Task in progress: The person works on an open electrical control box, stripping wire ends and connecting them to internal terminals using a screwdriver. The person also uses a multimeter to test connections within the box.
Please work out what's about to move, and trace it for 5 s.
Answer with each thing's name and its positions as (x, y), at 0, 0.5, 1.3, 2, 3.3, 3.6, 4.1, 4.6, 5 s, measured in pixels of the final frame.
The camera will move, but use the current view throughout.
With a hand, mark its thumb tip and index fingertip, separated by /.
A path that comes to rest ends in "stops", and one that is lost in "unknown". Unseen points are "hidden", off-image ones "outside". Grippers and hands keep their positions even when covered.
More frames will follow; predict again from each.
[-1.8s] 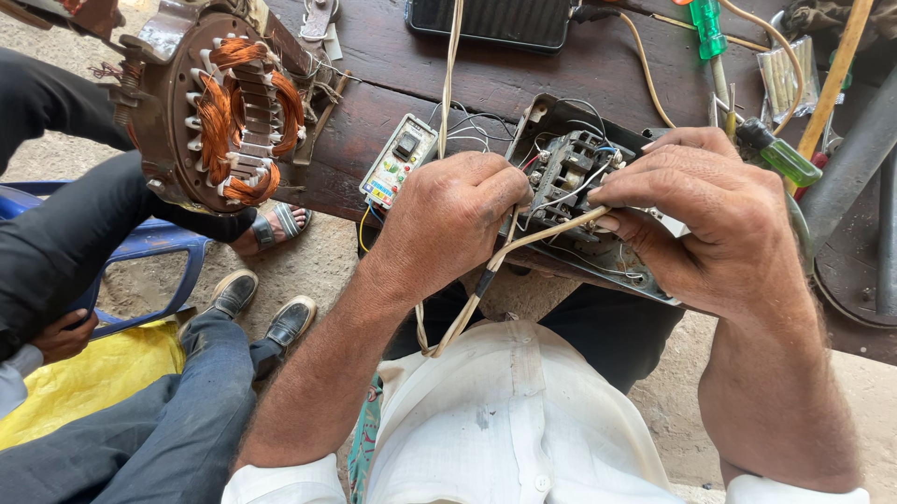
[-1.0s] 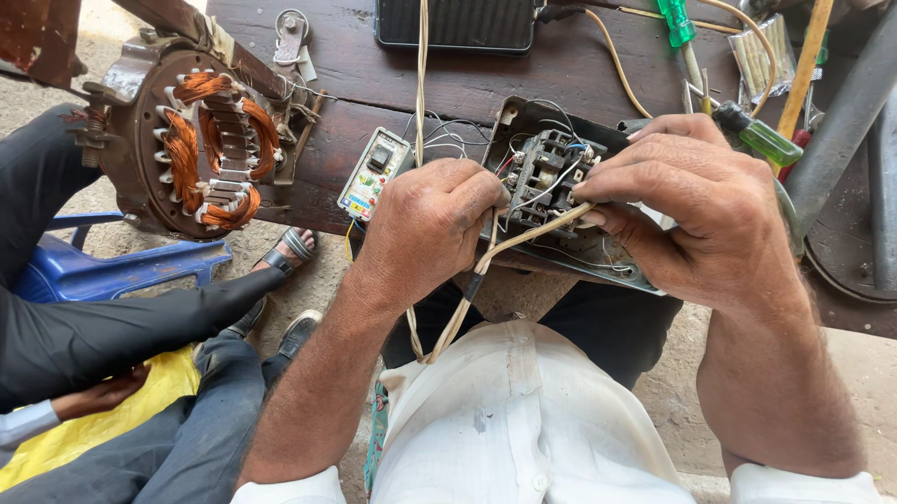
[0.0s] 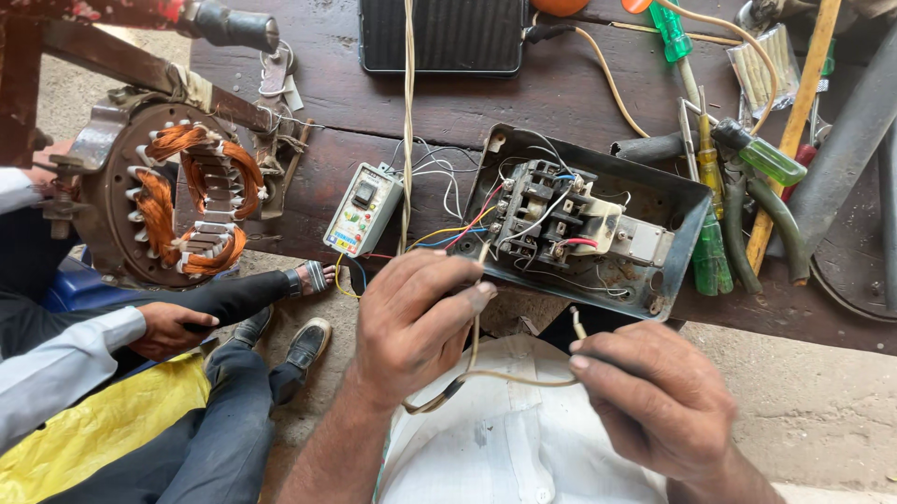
cream twisted two-wire test lead: (428, 406) (430, 403) (409, 414) (408, 411) (420, 406) (426, 401) (433, 394) (424, 399) (419, 401)
left hand: (481, 297)/(483, 290) (468, 306)/(477, 302) (460, 324)/(454, 314) (453, 336)/(449, 321) (466, 323)/(458, 312) (470, 320)/(464, 309) (472, 312)/(463, 302) (455, 307)/(458, 300) (450, 315)/(450, 309)
right hand: (578, 369)/(580, 356) (560, 387)/(557, 370) (548, 375)/(554, 364) (535, 364)/(542, 352) (540, 382)/(549, 363) (546, 381)/(553, 361) (549, 366)/(564, 347) (559, 358)/(571, 347) (552, 353)/(567, 347)

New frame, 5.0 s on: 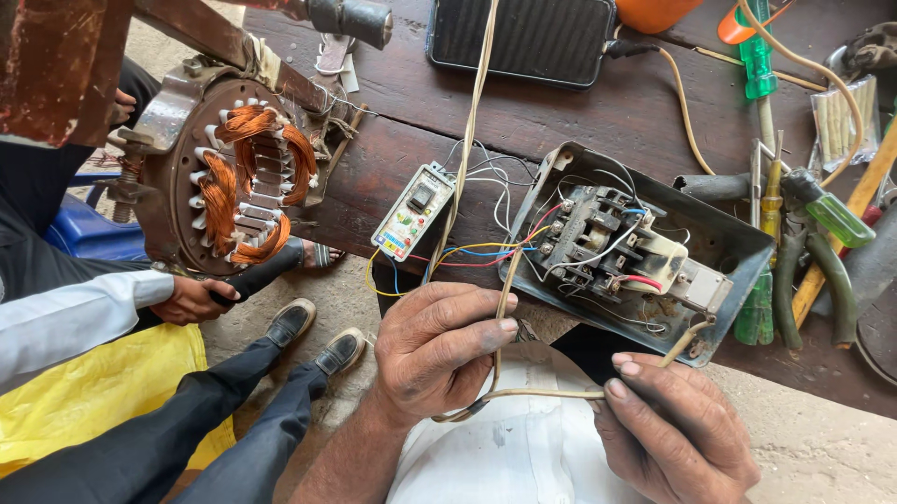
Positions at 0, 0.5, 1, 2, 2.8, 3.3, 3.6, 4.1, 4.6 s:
cream twisted two-wire test lead: (457, 416) (455, 420) (448, 418) (457, 423) (455, 425) (445, 417) (436, 421) stops
left hand: (499, 331)/(507, 328) (507, 334)/(505, 326) (488, 311)/(480, 287) (517, 151)/(528, 53) (489, 169)/(566, 107) (485, 205)/(578, 152) (452, 226)/(535, 169) (443, 241)/(494, 201) (467, 309)/(497, 296)
right hand: (596, 383)/(618, 383) (589, 406)/(604, 396) (588, 415)/(608, 408) (587, 419)/(607, 422) (581, 426)/(605, 425) (580, 423)/(600, 421) (570, 425)/(588, 421) (575, 420)/(594, 422) (577, 416)/(598, 412)

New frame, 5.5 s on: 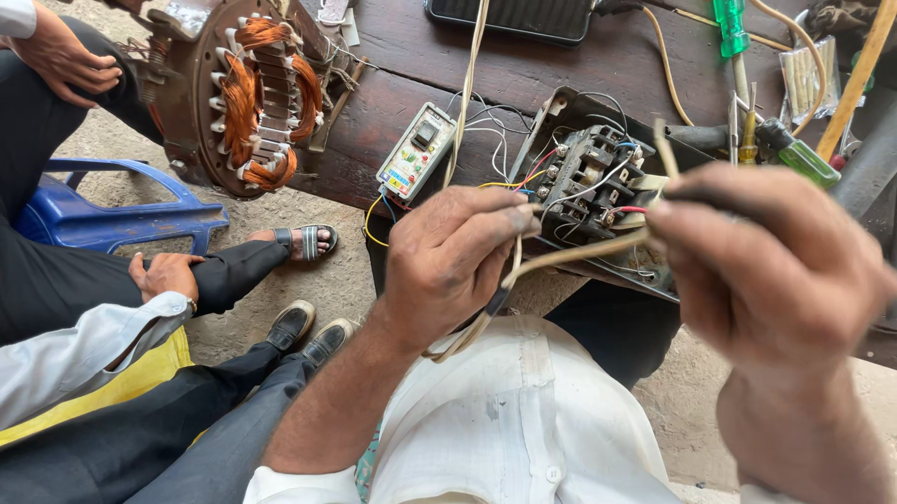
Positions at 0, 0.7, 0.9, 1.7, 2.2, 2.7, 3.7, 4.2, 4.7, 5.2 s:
cream twisted two-wire test lead: (462, 340) (475, 335) (477, 334) (477, 335) (479, 335) (471, 336) (437, 359) (481, 368) (671, 350) outside
left hand: (525, 228)/(524, 221) (532, 204)/(542, 196) (538, 204)/(544, 197) (537, 204)/(538, 194) (541, 207)/(537, 196) (547, 206)/(562, 174) (451, 304)/(431, 287) (496, 344)/(501, 315) (678, 424)/(703, 367) (861, 371)/outside
right hand: (652, 225)/(657, 208) (619, 152)/(620, 132) (606, 151)/(605, 131) (578, 152)/(570, 133) (572, 159)/(567, 136) (583, 166)/(574, 144) (655, 408)/(666, 398) (803, 448)/(841, 460) outside outside

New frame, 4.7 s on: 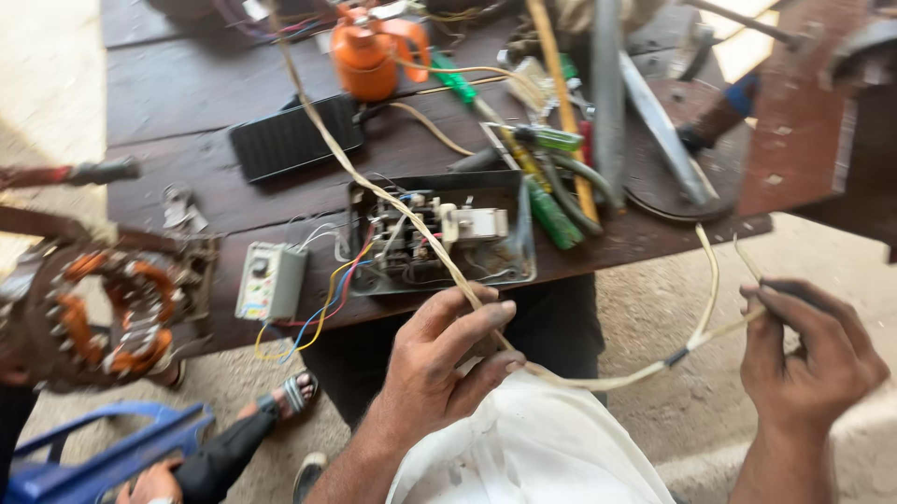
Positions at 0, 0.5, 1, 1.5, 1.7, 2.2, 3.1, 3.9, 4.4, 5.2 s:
cream twisted two-wire test lead: (484, 311) (661, 119) (602, 125) (476, 151) stops
long green-handled screwdriver: (481, 106) (481, 106) (481, 106) (481, 106) (481, 106) (481, 106) (481, 106) (481, 106) (500, 102) (535, 81)
left hand: (525, 363)/(512, 310) (667, 245)/(688, 164) (687, 290)/(710, 218) (497, 313)/(500, 283) (280, 209)/(241, 167) (285, 205)/(245, 171) (299, 246)/(237, 216) (369, 263)/(337, 234) (374, 286)/(346, 258) (366, 295)/(337, 268)
right hand: (770, 300)/(775, 297) (893, 197)/(896, 198) (777, 152)/(777, 153) (755, 183)/(751, 187) (755, 212)/(750, 215) (742, 279)/(754, 276) (608, 295)/(605, 273) (491, 93)/(499, 85) (471, 46)/(483, 34) outside

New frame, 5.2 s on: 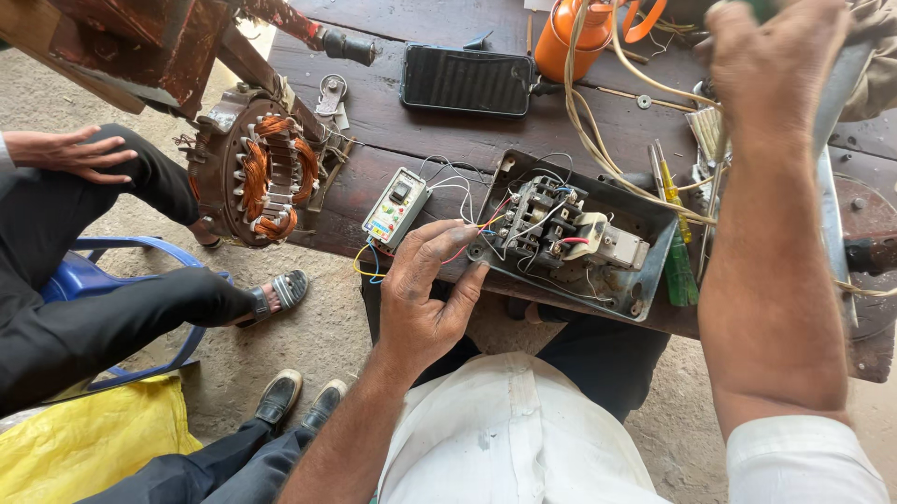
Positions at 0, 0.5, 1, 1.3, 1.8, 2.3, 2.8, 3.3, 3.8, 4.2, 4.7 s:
long green-handled screwdriver: (723, 129) (760, 144) (811, 165) (773, 155) (715, 105) outside (831, 130) (741, 172) (728, 162) (749, 157) (744, 147)
small yellow screwdriver: (670, 193) (670, 193) (670, 193) (670, 193) (670, 193) (670, 193) (670, 193) (670, 193) (670, 193) (684, 183) (649, 172)
left hand: (482, 267)/(473, 232) (488, 232)/(487, 204) (535, 242)/(526, 213) (535, 236)/(524, 187) (528, 196)/(542, 155) (517, 211)/(520, 171) (518, 229)/(527, 199) (546, 213)/(555, 187) (651, 174)/(662, 166) (662, 147)/(651, 151) (590, 162)/(599, 151)

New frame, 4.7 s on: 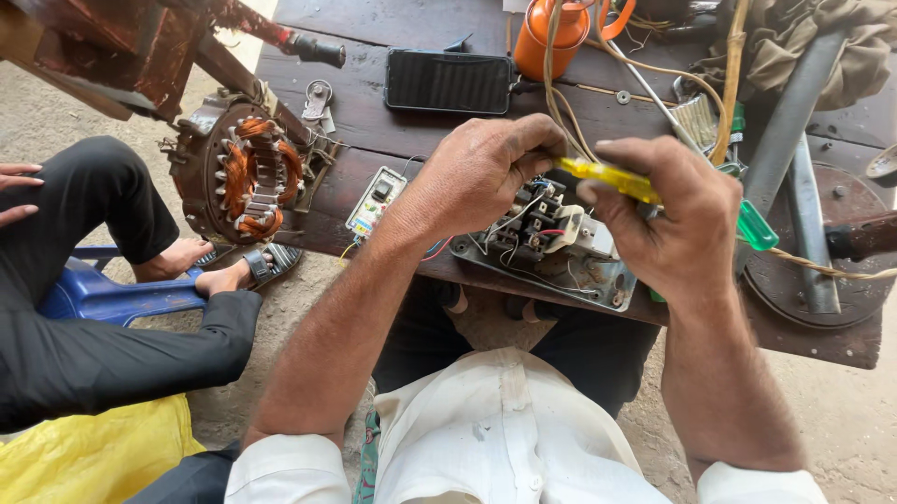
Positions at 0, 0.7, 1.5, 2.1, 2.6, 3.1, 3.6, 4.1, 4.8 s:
long green-handled screwdriver: (690, 143) (696, 169) (696, 169) (696, 169) (696, 169) (696, 169) hidden hidden hidden
small yellow screwdriver: (596, 172) (577, 146) (557, 145) (546, 155) (552, 139) (557, 123) (538, 162) hidden hidden
left hand: (552, 162)/(562, 151) (544, 171)/(546, 161) (542, 165)/(545, 154) (541, 167)/(548, 153) (548, 176)/(545, 159) (538, 162)/(537, 148) (544, 171)/(538, 163) stops
right hand: (589, 178)/(614, 152) (550, 164)/(570, 134) (538, 159)/(556, 135) (621, 114)/(581, 116) (609, 155)/(556, 131) (509, 125)/(539, 102) (548, 146)/(542, 123) (559, 154)/(556, 129) (557, 169)/(528, 133)

